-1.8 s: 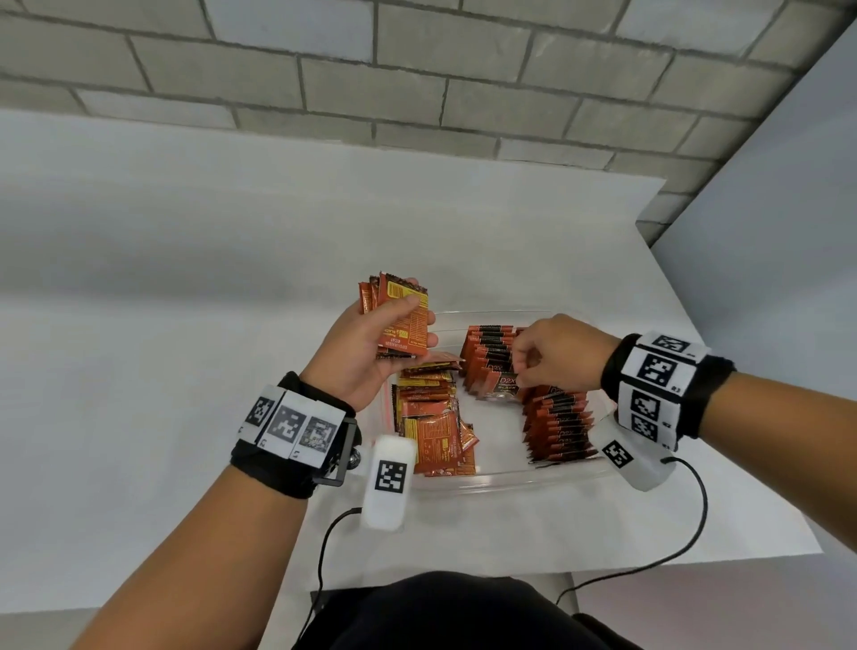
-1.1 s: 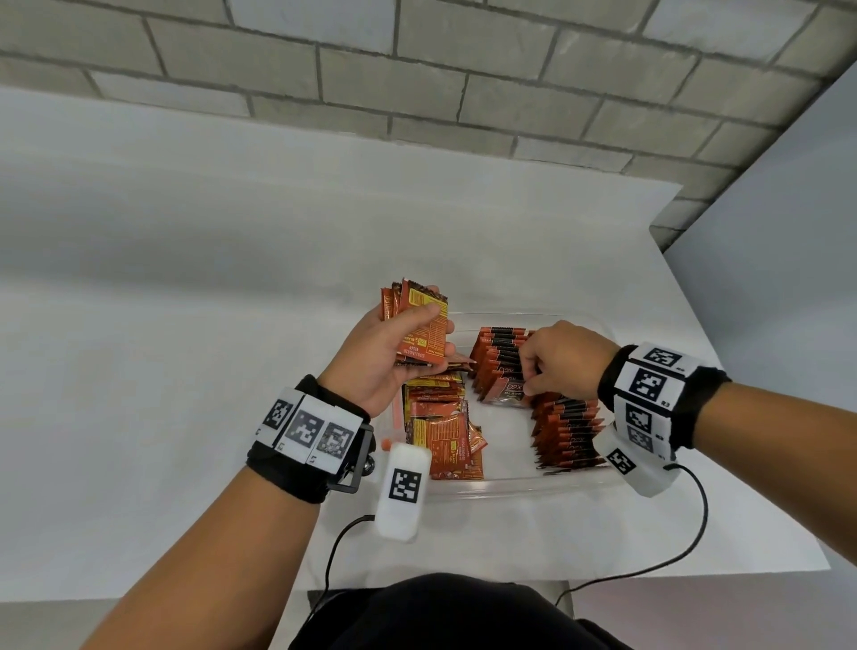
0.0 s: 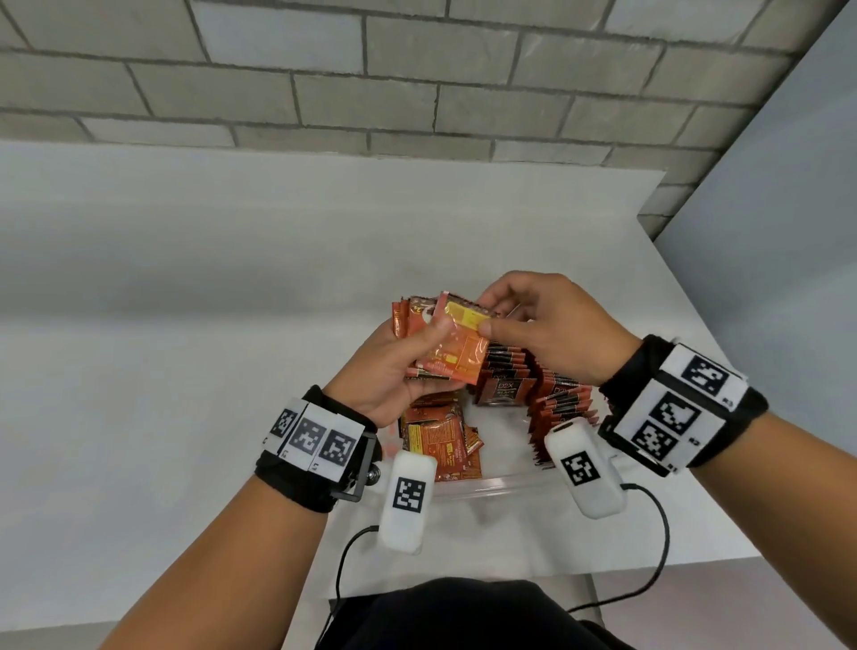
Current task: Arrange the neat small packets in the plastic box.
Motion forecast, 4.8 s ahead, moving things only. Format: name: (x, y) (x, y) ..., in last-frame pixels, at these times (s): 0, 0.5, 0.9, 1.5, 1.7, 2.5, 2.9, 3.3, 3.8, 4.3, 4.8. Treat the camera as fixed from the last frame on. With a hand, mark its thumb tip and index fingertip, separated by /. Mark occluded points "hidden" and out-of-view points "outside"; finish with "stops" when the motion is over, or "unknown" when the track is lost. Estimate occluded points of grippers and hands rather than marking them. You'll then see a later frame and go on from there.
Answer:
stack of orange coffee packets: (420, 331) (414, 333) (425, 341) (397, 346) (394, 347) (403, 346) (426, 347) (430, 346) (441, 342) (427, 339) (406, 344)
orange coffee packet: (457, 339) (443, 331) (458, 354) (495, 393) (495, 394) (494, 396) (501, 395) (501, 395) (501, 395) hidden hidden
orange coffee packet: hidden hidden hidden (399, 352) (394, 352) (403, 350) (451, 358) (477, 311) (489, 344) (491, 372) (494, 398)
orange coffee packet: hidden hidden hidden hidden hidden hidden hidden (436, 350) (444, 343) (432, 341) (411, 346)
left hand: (454, 316)/(466, 310) (442, 315)/(459, 301) (471, 353)/(477, 312) (420, 322)/(422, 308) (418, 324)/(419, 313) (410, 314)/(423, 314) (461, 339)/(466, 313) (442, 312)/(467, 323) (478, 346)/(483, 322) (455, 313)/(460, 311) (415, 310)/(429, 315)
right hand: (476, 327)/(474, 308) (473, 367)/(472, 354) (472, 331)/(454, 300) (517, 383)/(517, 378) (515, 384)/(519, 383) (513, 390)/(521, 374) (466, 333)/(460, 313) (497, 309)/(514, 303) (488, 321)/(481, 285) (499, 349)/(484, 332) (514, 386)/(521, 385)

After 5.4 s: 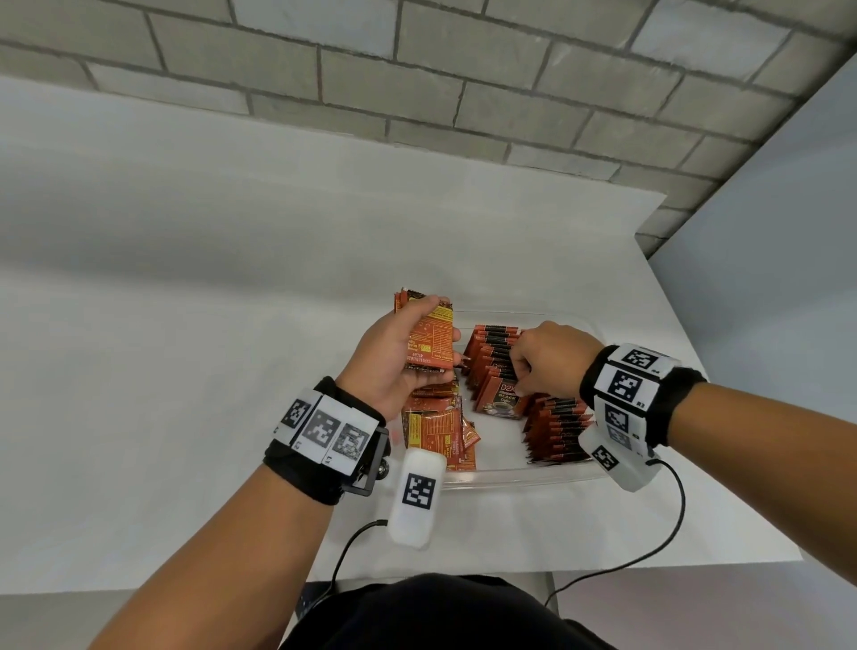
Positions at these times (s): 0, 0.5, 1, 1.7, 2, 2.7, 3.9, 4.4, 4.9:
stack of orange coffee packets: (427, 331) (431, 336) (449, 339) (448, 340) (427, 338) (424, 340) (470, 345) (458, 328) (460, 334)
orange coffee packet: (430, 334) (436, 338) (503, 313) (507, 351) (507, 387) (500, 396) (510, 400) stops
orange coffee packet: hidden hidden (454, 340) (451, 341) (429, 340) (425, 341) (490, 347) (494, 341) (506, 328)
left hand: (437, 296)/(452, 302) (433, 319)/(449, 311) (476, 303)/(490, 314) (480, 337)/(483, 306) (448, 327)/(451, 322) (444, 327)/(445, 323) (503, 337)/(506, 324) (497, 329)/(503, 312) (493, 314)/(495, 306)
right hand: (515, 387)/(527, 382) (513, 366)/(529, 363) (520, 312)/(534, 309) (519, 344)/(512, 320) (524, 384)/(527, 373) (517, 404)/(526, 395) (522, 330)/(514, 312) (514, 386)/(516, 364) (525, 328)/(516, 303)

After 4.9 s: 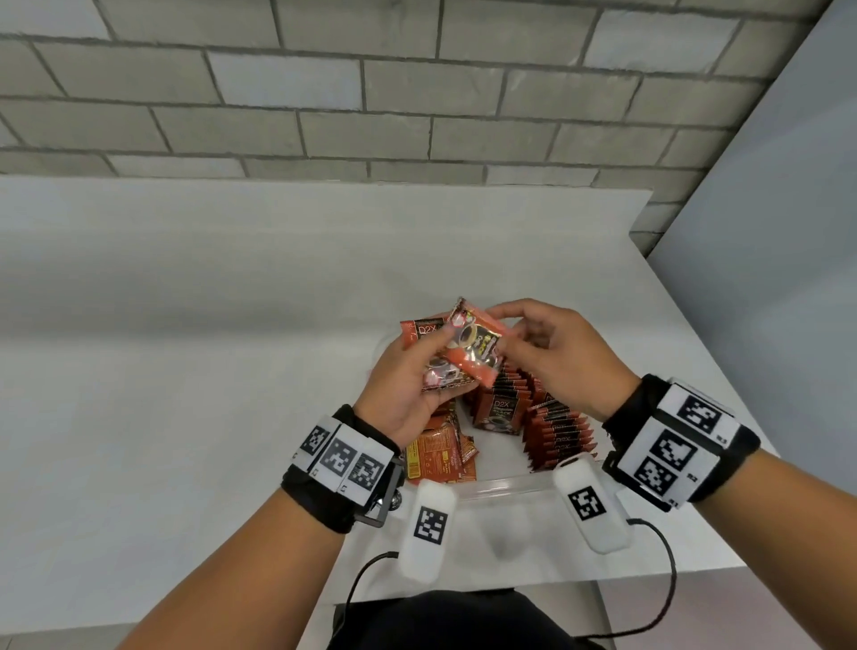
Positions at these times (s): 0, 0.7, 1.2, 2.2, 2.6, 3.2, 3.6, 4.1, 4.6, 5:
stack of orange coffee packets: (434, 352) (399, 355) (384, 367) (402, 370) (471, 367) (514, 396) (502, 406) (501, 423) (489, 412) (487, 417)
orange coffee packet: (473, 342) (492, 349) (488, 415) (498, 427) (498, 427) (498, 427) (498, 427) hidden hidden hidden
left hand: (460, 330)/(467, 322) (414, 340)/(419, 327) (393, 345)/(398, 335) (407, 354)/(413, 345) (481, 363)/(483, 346) (481, 325)/(488, 355) (480, 340)/(485, 362) (491, 340)/(483, 357) (486, 341)/(493, 366) (486, 343)/(492, 365)
right hand: (494, 340)/(481, 317) (508, 328)/(501, 330) (491, 399)/(497, 402) (498, 352)/(499, 349) (488, 349)/(480, 337) (529, 388)/(537, 383) (510, 414)/(526, 409) (500, 399)/(517, 387) (506, 454)/(523, 456) (503, 449)/(524, 448)

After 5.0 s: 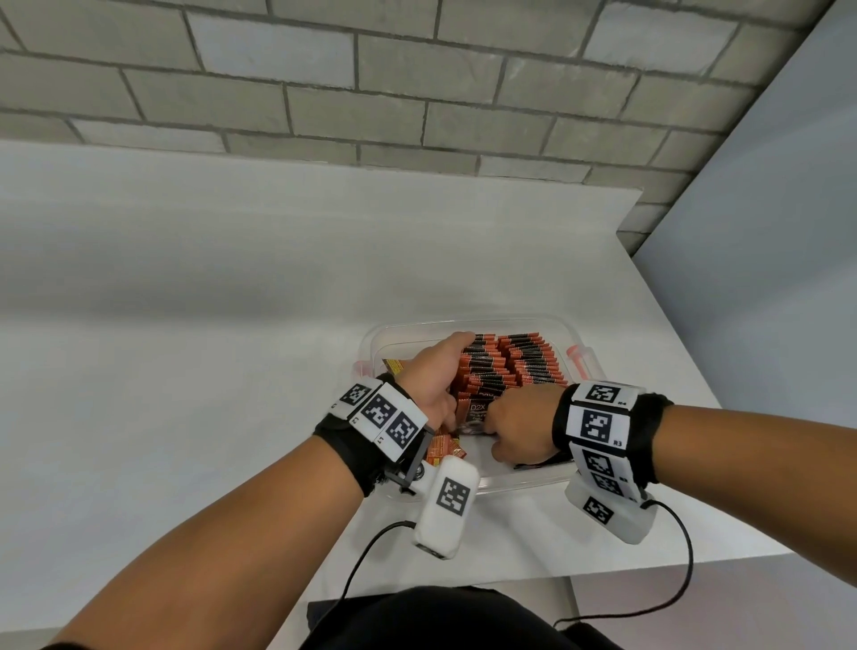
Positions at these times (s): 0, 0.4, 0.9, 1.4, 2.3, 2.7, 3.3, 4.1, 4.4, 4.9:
bunch of orange coffee packets: (407, 396) (407, 396) (407, 396) (407, 396) (407, 396) (389, 391) (382, 396) (386, 401) (382, 396) (382, 385)
left hand: (477, 339)/(482, 361) (479, 345)/(490, 374) (480, 348)/(493, 378) (476, 347)/(484, 379) (338, 303)/(362, 317) (355, 363)/(357, 364) (363, 383)/(362, 361) stops
right hand: (489, 446)/(510, 445) (487, 445)/(511, 448) (485, 441)/(510, 444) (483, 437)/(496, 442) (472, 365)/(469, 359) (406, 393)/(426, 381) (399, 421)/(390, 378) (394, 384)/(390, 371) (399, 375)/(392, 369) (404, 379)/(391, 361)

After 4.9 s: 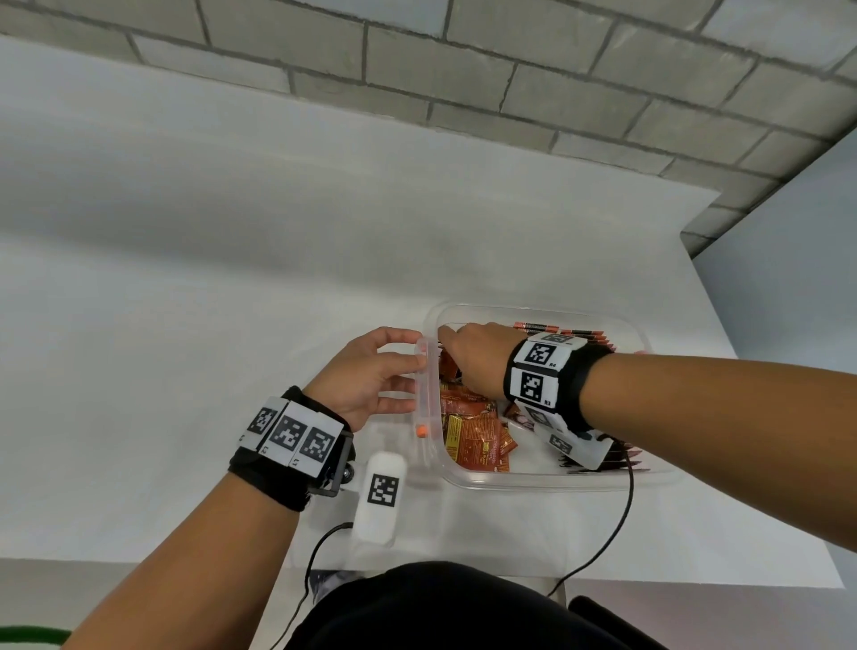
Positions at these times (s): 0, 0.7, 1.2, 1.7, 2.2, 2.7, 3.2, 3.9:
bunch of orange coffee packets: (451, 369) (451, 362) (520, 288) (546, 323) (549, 339) (559, 352) (553, 332) (554, 346)
orange coffee packet: hidden hidden hidden hidden (568, 336) (601, 345) (607, 330) (616, 347)
left hand: (428, 360)/(427, 338) (429, 361)/(426, 339) (441, 267)/(445, 288) (547, 277)/(558, 260) (559, 349)/(564, 274) (567, 354)/(571, 302) (554, 354)/(542, 270) (538, 365)/(543, 297)
right hand: (464, 363)/(450, 342) (454, 359)/(456, 352) (509, 300)/(503, 253) (517, 358)/(541, 277) (565, 337)/(562, 309) (582, 348)/(584, 318) (595, 324)/(578, 304) (599, 340)/(593, 322)

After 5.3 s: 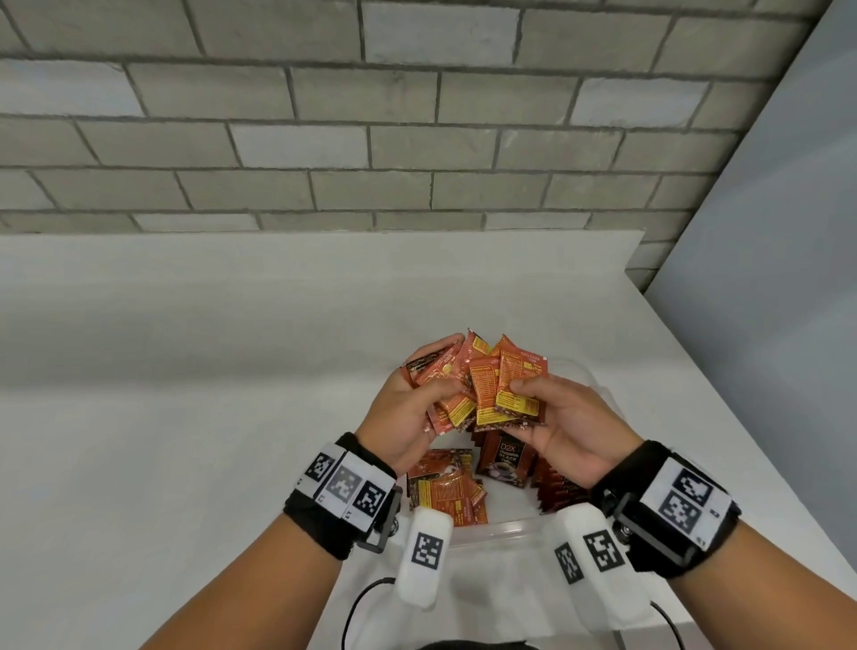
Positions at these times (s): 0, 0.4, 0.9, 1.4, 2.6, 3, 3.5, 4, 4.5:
bunch of orange coffee packets: (477, 383) (481, 390) (485, 403) (481, 392) (480, 400) (479, 407) (466, 411) (451, 410) (438, 393)
orange coffee packet: (521, 383) (528, 388) (528, 397) (496, 395) (498, 402) (497, 409) (478, 408) (505, 381) (472, 393)
left hand: (461, 385)/(466, 343) (453, 386)/(469, 359) (449, 392)/(465, 387) (495, 384)/(512, 364) (494, 370)/(512, 367) (504, 388)/(509, 367) (485, 411)/(494, 356) (480, 405)/(488, 360) (459, 389)/(467, 347)
right hand: (506, 382)/(493, 371) (514, 388)/(509, 374) (514, 406)/(504, 384) (485, 390)/(464, 354) (455, 464)/(462, 347) (458, 464)/(457, 363) (478, 394)/(476, 350) (501, 383)/(522, 372) (479, 420)/(475, 403)

